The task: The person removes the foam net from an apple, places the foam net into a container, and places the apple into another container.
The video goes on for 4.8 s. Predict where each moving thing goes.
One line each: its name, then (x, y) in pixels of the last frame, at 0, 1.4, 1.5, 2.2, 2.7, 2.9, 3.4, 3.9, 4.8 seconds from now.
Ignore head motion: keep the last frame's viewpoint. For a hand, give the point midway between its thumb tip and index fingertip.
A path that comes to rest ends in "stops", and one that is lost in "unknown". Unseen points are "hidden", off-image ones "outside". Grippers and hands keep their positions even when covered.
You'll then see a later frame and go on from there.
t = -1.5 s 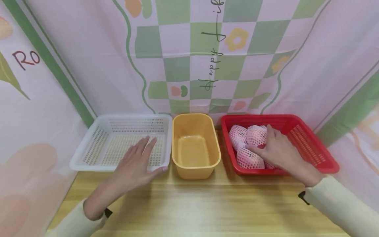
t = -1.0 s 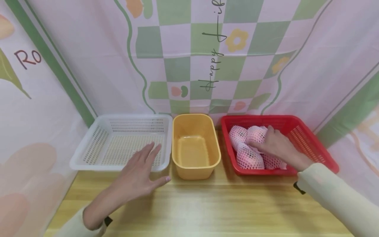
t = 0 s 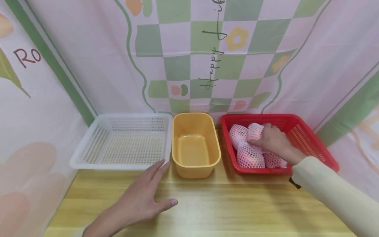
red apple: (258, 135) (249, 158) (247, 161) (231, 193) (220, 199) (217, 201) (213, 202) (210, 204) (208, 205)
white foam net: (256, 134) (246, 156) (245, 159) (228, 191) (217, 198) (214, 199) (210, 201) (207, 203) (206, 203)
left hand: (181, 180) (191, 195) (191, 195) (193, 197) (196, 194) (196, 195) (197, 195) (203, 196) (206, 198)
right hand: (265, 137) (252, 158) (251, 161) (233, 192) (223, 199) (220, 200) (216, 202) (214, 205) (210, 206)

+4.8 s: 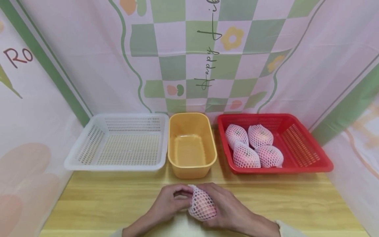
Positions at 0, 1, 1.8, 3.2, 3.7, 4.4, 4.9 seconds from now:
red apple: (203, 205) (198, 207) (196, 209) (191, 199) (189, 192) (181, 187) (183, 195)
white foam net: (202, 203) (200, 206) (199, 208) (197, 199) (198, 193) (203, 187) (204, 185)
left hand: (202, 198) (205, 205) (205, 212) (201, 200) (196, 191) (194, 186) (198, 195)
right hand: (206, 206) (202, 204) (201, 205) (215, 198) (219, 191) (226, 183) (223, 178)

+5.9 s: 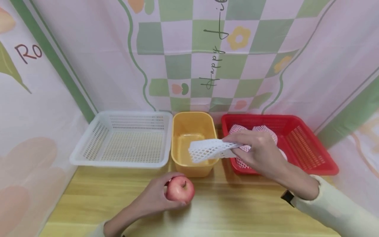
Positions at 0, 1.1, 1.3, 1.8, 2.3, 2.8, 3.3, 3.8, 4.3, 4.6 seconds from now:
red apple: (181, 190) (159, 152) (156, 145) (153, 133) (152, 125) (150, 123) (151, 122) (153, 123) (154, 124) (156, 126)
white foam net: (210, 150) (199, 131) (197, 129) (194, 128) (192, 130) (192, 139) stops
left hand: (193, 191) (169, 150) (165, 142) (161, 130) (159, 121) (158, 119) (158, 119) (162, 122) (163, 124) (167, 126)
right hand: (233, 146) (217, 124) (213, 122) (210, 121) (207, 123) (205, 123) (208, 121) (216, 120) (236, 127) (245, 134)

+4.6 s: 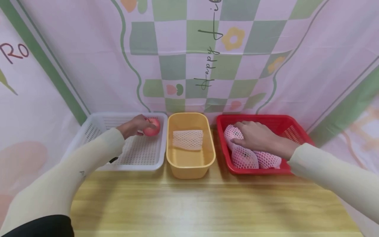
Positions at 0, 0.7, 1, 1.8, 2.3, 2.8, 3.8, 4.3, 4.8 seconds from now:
red apple: (245, 159) (245, 159) (245, 159) (242, 156) (240, 155) (240, 155) (245, 146) (244, 149) (236, 161)
white foam net: (244, 157) (244, 157) (244, 157) (238, 155) (236, 154) (236, 154) (243, 145) (241, 147) (231, 159)
left hand: (162, 127) (164, 133) (164, 134) (162, 133) (158, 129) (154, 126) (153, 126) (154, 128) (158, 137)
right hand: (240, 135) (250, 155) (250, 158) (248, 164) (246, 162) (248, 161) (252, 146) (250, 151) (241, 162)

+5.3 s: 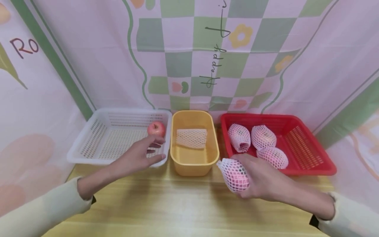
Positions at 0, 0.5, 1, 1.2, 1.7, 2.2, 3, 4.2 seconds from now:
red apple: (237, 178) (229, 191) (217, 196) (214, 197) (210, 198) (208, 199) (205, 201) (201, 199)
white foam net: (235, 176) (226, 189) (214, 194) (212, 196) (208, 197) (205, 198) (203, 200) (202, 199)
left hand: (173, 150) (180, 168) (184, 178) (186, 181) (194, 185) (200, 191) (203, 196) (206, 197)
right hand: (240, 177) (233, 191) (223, 196) (220, 197) (217, 198) (214, 200) (211, 202) (205, 198)

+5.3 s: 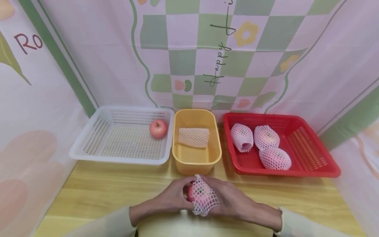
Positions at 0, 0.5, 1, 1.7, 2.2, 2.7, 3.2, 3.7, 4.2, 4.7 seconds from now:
red apple: (200, 194) (197, 191) (195, 190) (191, 191) (186, 190) (176, 185) (162, 161) (151, 141) (140, 127) (136, 120)
white foam net: (204, 196) (205, 193) (207, 191) (212, 181) (210, 167) (203, 144) (200, 133) (197, 132) (194, 132) (191, 132)
left hand: (205, 195) (204, 192) (204, 192) (202, 190) (196, 189) (187, 184) (172, 158) (159, 139) (150, 124) (146, 116)
right hand: (208, 195) (213, 189) (219, 185) (226, 173) (223, 161) (218, 139) (214, 127) (210, 126) (207, 127) (204, 127)

